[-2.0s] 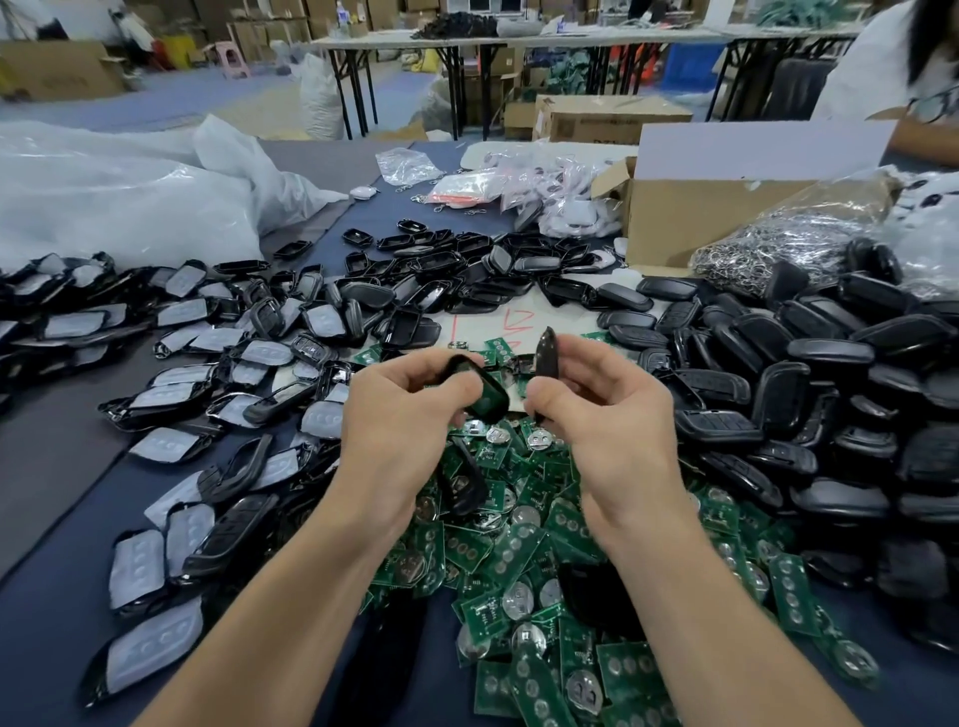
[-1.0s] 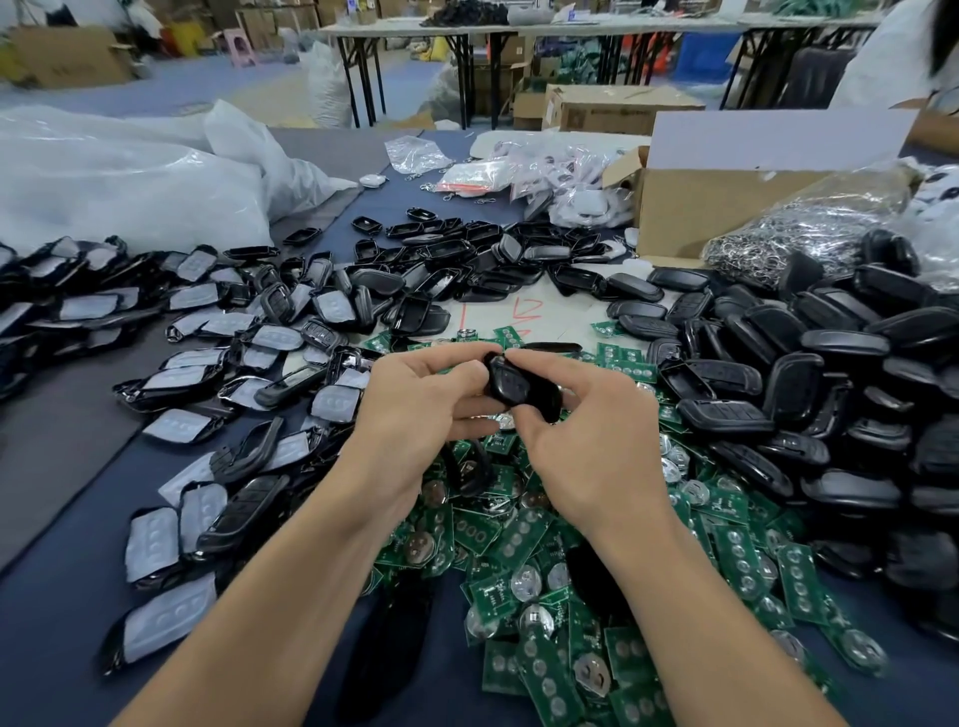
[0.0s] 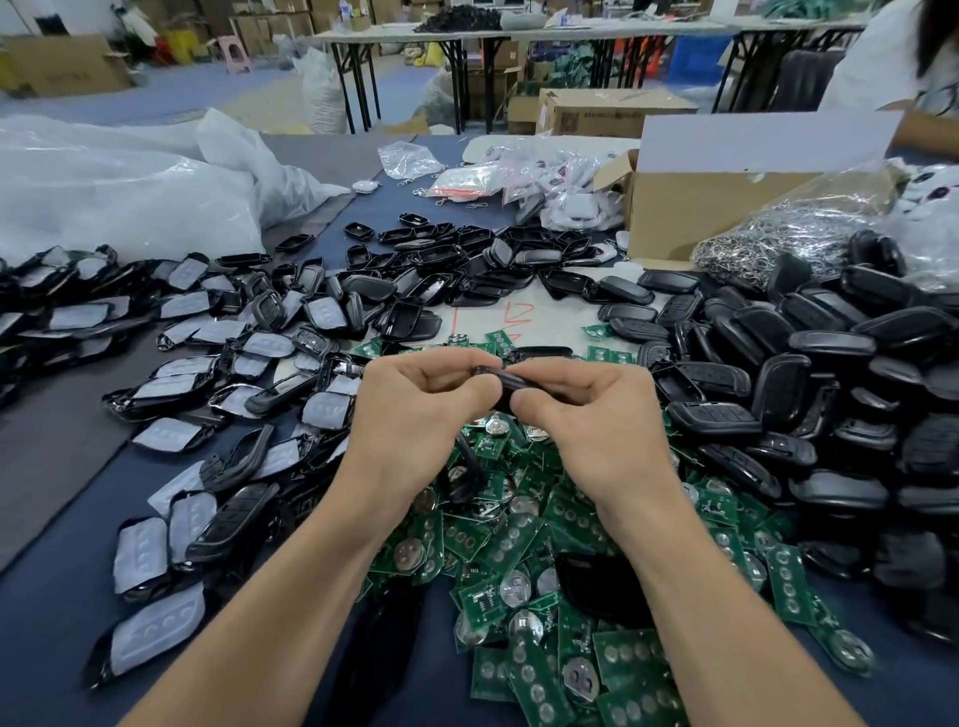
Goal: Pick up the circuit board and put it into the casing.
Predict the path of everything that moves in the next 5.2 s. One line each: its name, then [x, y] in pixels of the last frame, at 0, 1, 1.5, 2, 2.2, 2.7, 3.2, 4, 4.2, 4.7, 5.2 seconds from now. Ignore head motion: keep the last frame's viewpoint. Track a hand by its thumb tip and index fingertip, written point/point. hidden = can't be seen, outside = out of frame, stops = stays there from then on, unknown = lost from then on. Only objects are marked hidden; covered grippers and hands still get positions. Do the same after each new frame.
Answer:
black key fob casing with circuit board: [502, 390] [474, 386] hidden hidden hidden hidden hidden hidden hidden hidden hidden
black key fob cover: [511, 382] [480, 383] hidden hidden hidden hidden hidden hidden hidden hidden hidden
green circuit board: hidden hidden hidden [529, 385] [551, 375] [597, 364] [546, 382] [559, 367] [550, 377] [572, 358] [567, 360]
black key fob casing half: [399, 321] [399, 321] [399, 321] [399, 321] [399, 321] [399, 321] [425, 321] [457, 342] [501, 372] [515, 364] [521, 365]
left hand: [496, 382]/[509, 364] [459, 332]/[508, 366] [439, 322]/[484, 333] [430, 339]/[444, 319] [443, 364]/[445, 324] [430, 360]/[438, 300] [381, 304]/[409, 291] [438, 347]/[404, 265] [482, 358]/[440, 277] [500, 376]/[507, 341] [512, 382]/[508, 342]
right hand: [510, 395]/[504, 367] [467, 400]/[468, 395] [779, 291]/[648, 260] [529, 414]/[528, 375] [545, 375]/[536, 372] [570, 369]/[578, 347] [557, 385]/[555, 363] [554, 378]/[551, 342] [566, 372]/[572, 347] [579, 374]/[596, 363] [568, 376]/[587, 372]

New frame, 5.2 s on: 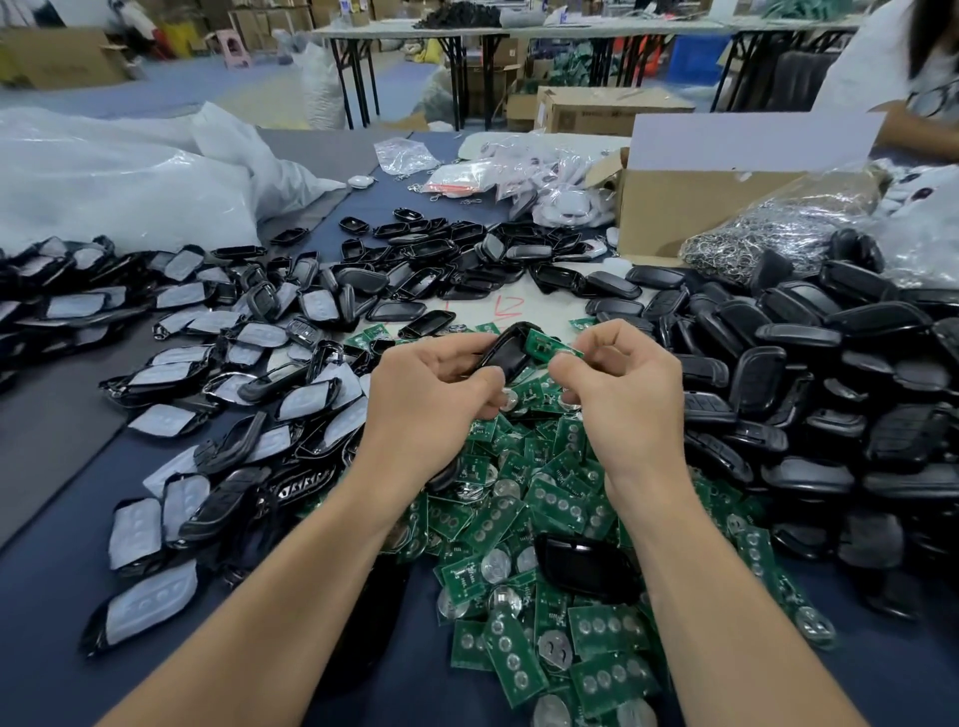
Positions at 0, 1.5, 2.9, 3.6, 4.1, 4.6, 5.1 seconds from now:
green circuit board: [550, 349] [573, 337] [521, 375] [516, 370] [521, 369] [519, 362] [482, 342]
black key fob casing half: [505, 354] [493, 341] [518, 346] [507, 354] [508, 355] [508, 352] [475, 338]
left hand: [497, 371]/[494, 332] [483, 363]/[502, 373] [500, 364]/[529, 338] [505, 379]/[525, 358] [500, 380]/[516, 388] [499, 383]/[519, 373] [476, 352]/[505, 301]
right hand: [550, 364]/[568, 361] [580, 355]/[590, 331] [525, 372]/[533, 365] [523, 362]/[531, 360] [525, 363]/[532, 360] [513, 356]/[547, 336] [508, 371]/[506, 355]

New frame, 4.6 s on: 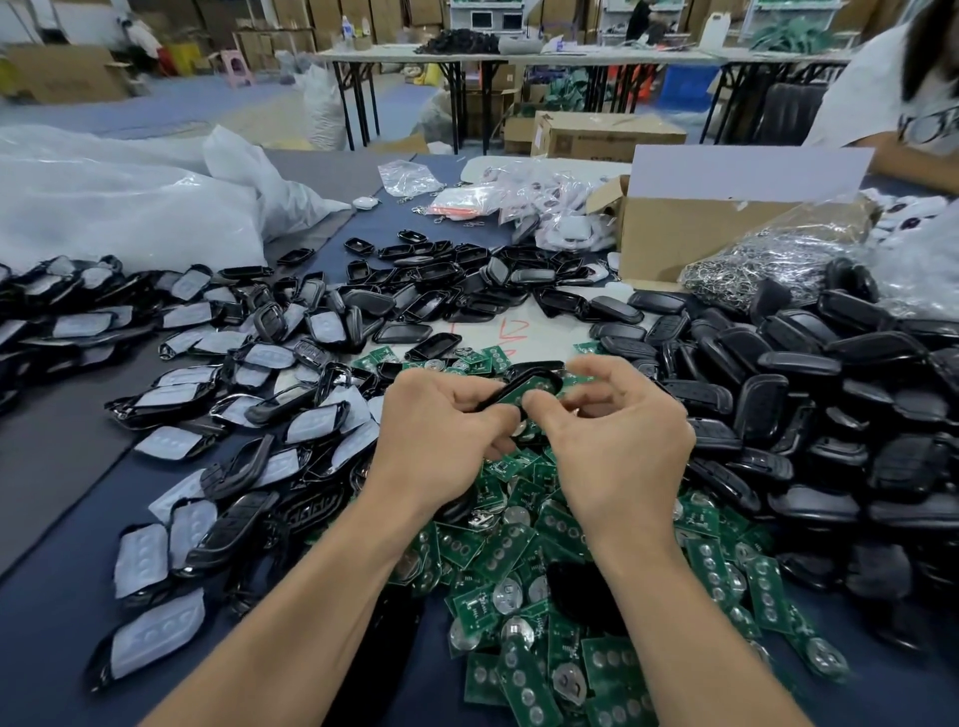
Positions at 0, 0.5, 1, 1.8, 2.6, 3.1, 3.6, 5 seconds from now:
green circuit board: [530, 390] [494, 370] [219, 291] [436, 358] [439, 364] [444, 372] [449, 377] [477, 410]
black key fob casing half: [521, 381] [490, 369] [222, 297] [434, 361] [439, 367] [444, 370] [449, 374] [478, 410]
black key fob button cover: [315, 426] [315, 426] [301, 428] [511, 388] [507, 392] [523, 386] [528, 365] [533, 374]
translucent white rubber button pad: [315, 423] [315, 423] [299, 426] [509, 385] [505, 387] [521, 385] hidden [531, 376]
left hand: [509, 410]/[530, 401] [487, 378]/[518, 331] [243, 309]/[220, 299] [460, 382]/[446, 335] [485, 379]/[478, 378] [499, 386]/[498, 345] [505, 380]/[499, 383] [474, 361]/[515, 372]
right hand: [524, 383]/[558, 365] [518, 397]/[517, 382] [308, 401]/[329, 392] [507, 410]/[507, 402] [527, 393]/[489, 397] [538, 393]/[520, 394] [541, 380]/[528, 377] [532, 382]/[516, 368]

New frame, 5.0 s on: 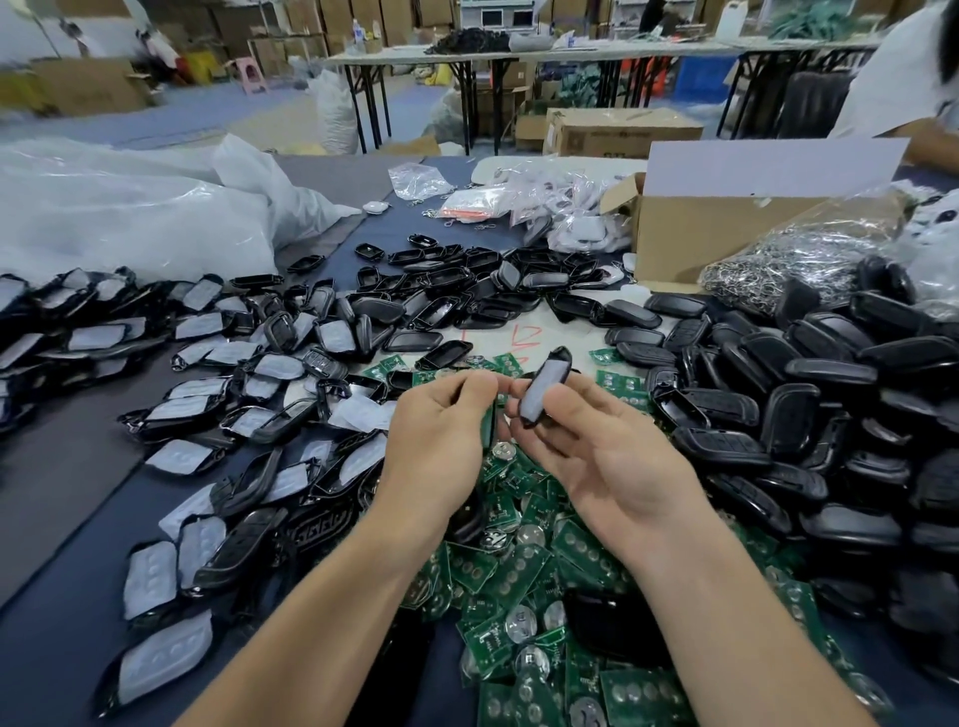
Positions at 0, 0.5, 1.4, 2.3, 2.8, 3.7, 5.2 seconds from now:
green circuit board: [487, 424] [474, 422] [456, 422] hidden hidden [486, 386] [465, 402]
black key fob casing half: [489, 424] [475, 422] [456, 425] [505, 406] [500, 403] [487, 389] [465, 400]
black key fob button cover: [545, 387] [508, 413] [492, 414] [521, 399] [521, 405] [562, 384] [520, 414]
translucent white rubber button pad: [544, 388] [505, 410] hidden hidden hidden [561, 385] [524, 423]
left hand: [484, 373]/[527, 385] [481, 375]/[498, 366] [438, 387]/[478, 356] [501, 423]/[532, 363] [504, 425]/[506, 372] [465, 396]/[481, 364] [521, 394]/[515, 378]
right hand: [545, 395]/[528, 379] [493, 428]/[495, 401] [473, 437]/[477, 404] [502, 421]/[525, 378] [512, 432]/[522, 384] [568, 390]/[541, 385] [529, 432]/[501, 421]

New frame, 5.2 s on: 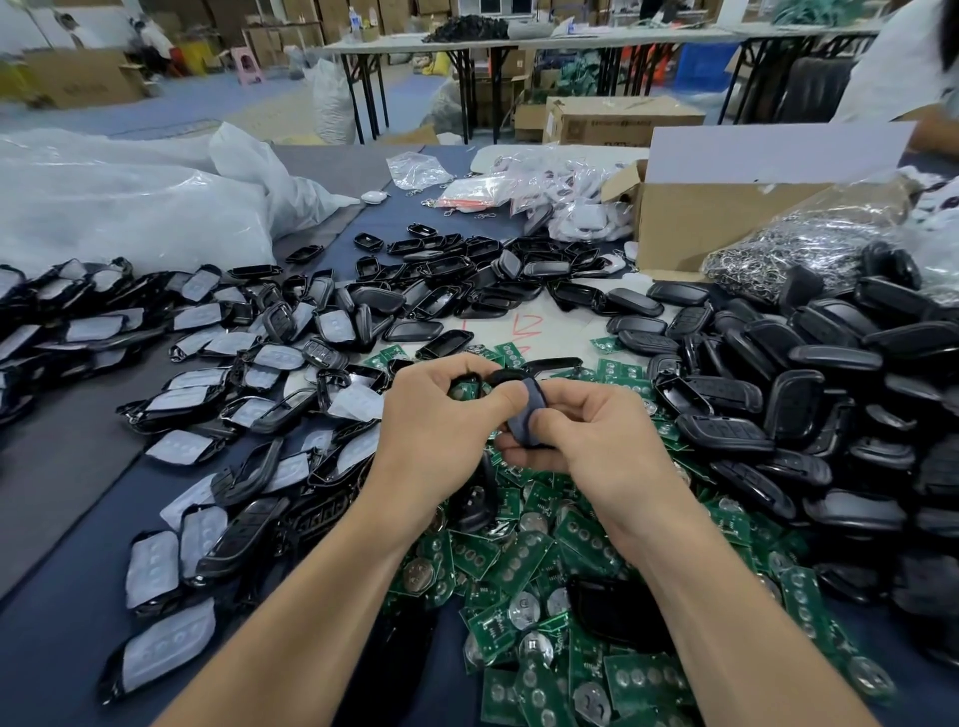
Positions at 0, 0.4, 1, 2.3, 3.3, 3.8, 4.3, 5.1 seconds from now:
green circuit board: [466, 390] [464, 393] [450, 387] [472, 399] [438, 432] [456, 428] [474, 425] [478, 406]
black key fob casing half: [466, 388] [463, 395] [450, 385] [472, 398] [438, 430] [451, 432] [474, 425] [478, 405]
black key fob button cover: [521, 402] [523, 380] [527, 374] [559, 372] stops
translucent white rubber button pad: [526, 411] [526, 399] [527, 380] [532, 382] [500, 441] [507, 442] [515, 438] [533, 413]
left hand: [523, 381]/[516, 365] [521, 375]/[519, 358] [505, 368]/[492, 336] [527, 397]/[518, 392] [454, 455]/[489, 445] [473, 445]/[508, 431] [510, 434]/[516, 426] [520, 401]/[528, 412]
right hand: [531, 420]/[502, 409] [546, 390]/[529, 349] [531, 387]/[523, 364] [551, 404]/[558, 364] [576, 411]/[563, 371] [577, 405]/[561, 373] [572, 409]/[556, 372] [581, 399]/[573, 368]

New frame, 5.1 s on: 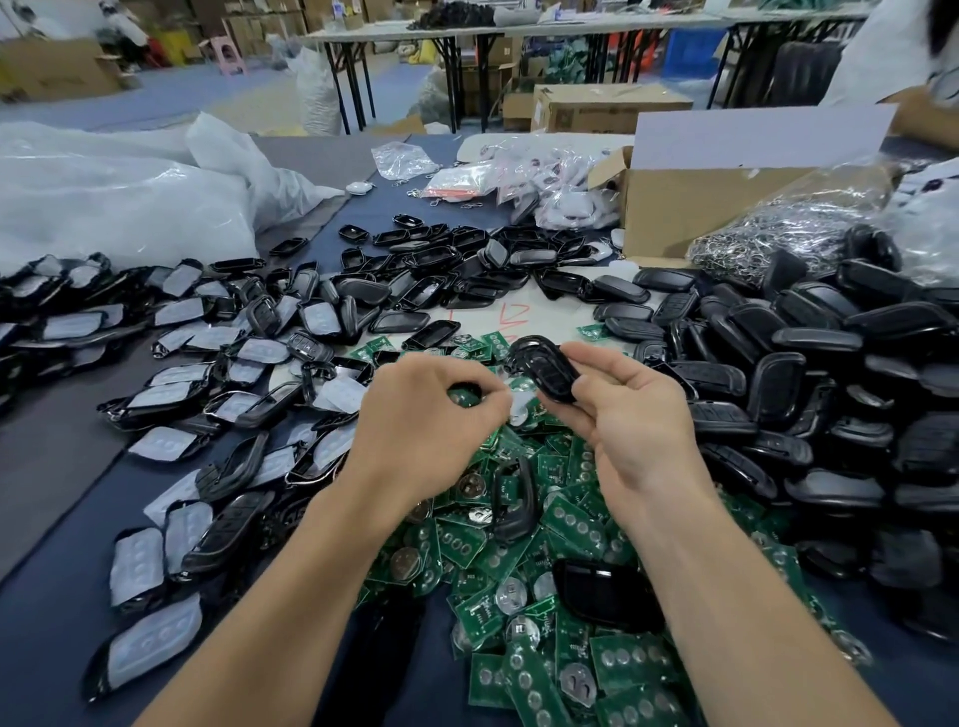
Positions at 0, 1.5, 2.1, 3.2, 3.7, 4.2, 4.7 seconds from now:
green circuit board: [465, 396] [459, 374] [449, 367] [446, 375] stops
black key fob casing half: [465, 394] [459, 374] [449, 366] [446, 373] stops
black key fob button cover: [544, 367] [522, 370] [515, 375] [509, 388] stops
translucent white rubber button pad: [520, 402] [519, 376] [515, 381] stops
left hand: [506, 389]/[515, 400] [521, 360]/[505, 346] [508, 361]/[500, 362] [509, 389]/[493, 367] [508, 365]/[499, 370] [510, 373]/[497, 379] [511, 373]/[491, 385]
right hand: [568, 387]/[559, 356] [527, 395]/[541, 353] [515, 390]/[520, 354] [514, 395]/[505, 364] [516, 397]/[515, 363] [522, 410]/[512, 381] [524, 394]/[511, 376]

